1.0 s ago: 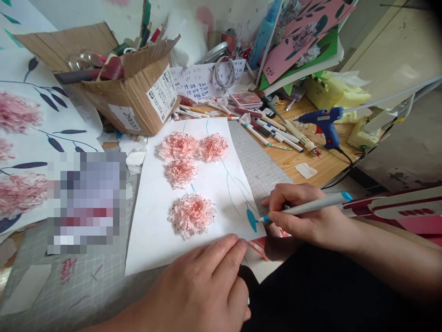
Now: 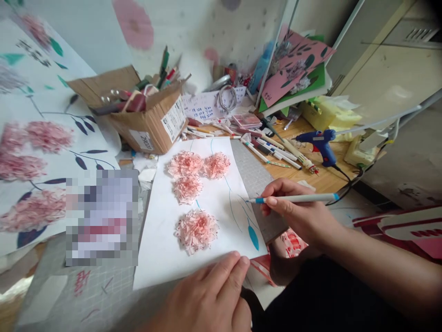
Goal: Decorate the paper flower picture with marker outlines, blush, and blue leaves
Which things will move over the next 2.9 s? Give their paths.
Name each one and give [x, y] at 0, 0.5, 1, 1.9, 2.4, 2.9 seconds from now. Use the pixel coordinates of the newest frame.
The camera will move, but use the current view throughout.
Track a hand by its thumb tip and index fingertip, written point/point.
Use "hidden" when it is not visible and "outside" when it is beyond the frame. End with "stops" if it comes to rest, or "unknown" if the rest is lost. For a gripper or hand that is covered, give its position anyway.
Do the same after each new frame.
blue marker pen: [294, 198] [268, 172] [293, 205] [293, 222] [297, 226] [298, 228]
left hand: [244, 306]/[238, 299] [244, 297]/[248, 270] [242, 302]/[233, 299] [244, 305]/[239, 294] [244, 304]/[239, 293] [244, 307]/[241, 294]
right hand: [267, 200]/[267, 201] [246, 168]/[250, 174] [262, 206]/[269, 207] [261, 224]/[269, 227] [266, 234]/[276, 238] [269, 237]/[279, 240]

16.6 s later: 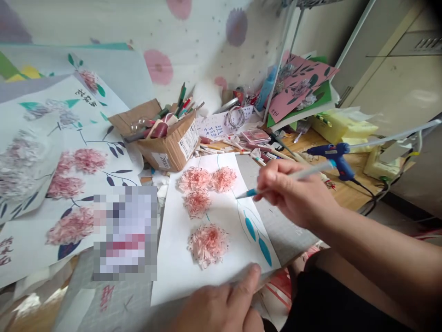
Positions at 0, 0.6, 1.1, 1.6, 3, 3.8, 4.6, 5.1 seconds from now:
blue marker pen: [287, 179] [297, 192] [285, 250] [293, 260] hidden [206, 147] [255, 283] [276, 287]
white paper picture with four pink flowers: [209, 222] [209, 222] [209, 222] [209, 222] [226, 251] [222, 238] [217, 236] [206, 223]
left hand: [235, 319]/[235, 326] [249, 321]/[240, 329] [250, 320]/[243, 328] [247, 313]/[239, 324] [183, 222]/[178, 234] [143, 199]/[144, 201] [157, 212]/[155, 214] [147, 204]/[143, 205]
right hand: [262, 176]/[264, 191] [267, 188]/[263, 185] [282, 271]/[264, 234] [277, 268]/[269, 245] unknown

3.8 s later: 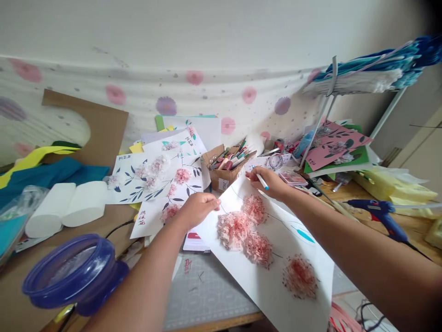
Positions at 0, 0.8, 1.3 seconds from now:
blue marker pen: [261, 180] [301, 287] [319, 300]
white paper picture with four pink flowers: [269, 251] [265, 248] [256, 236]
left hand: [221, 204]/[217, 207] [221, 218]/[216, 219] [215, 210]/[209, 211]
right hand: [249, 181]/[249, 179] [304, 311]/[307, 320] [303, 278]/[300, 286]

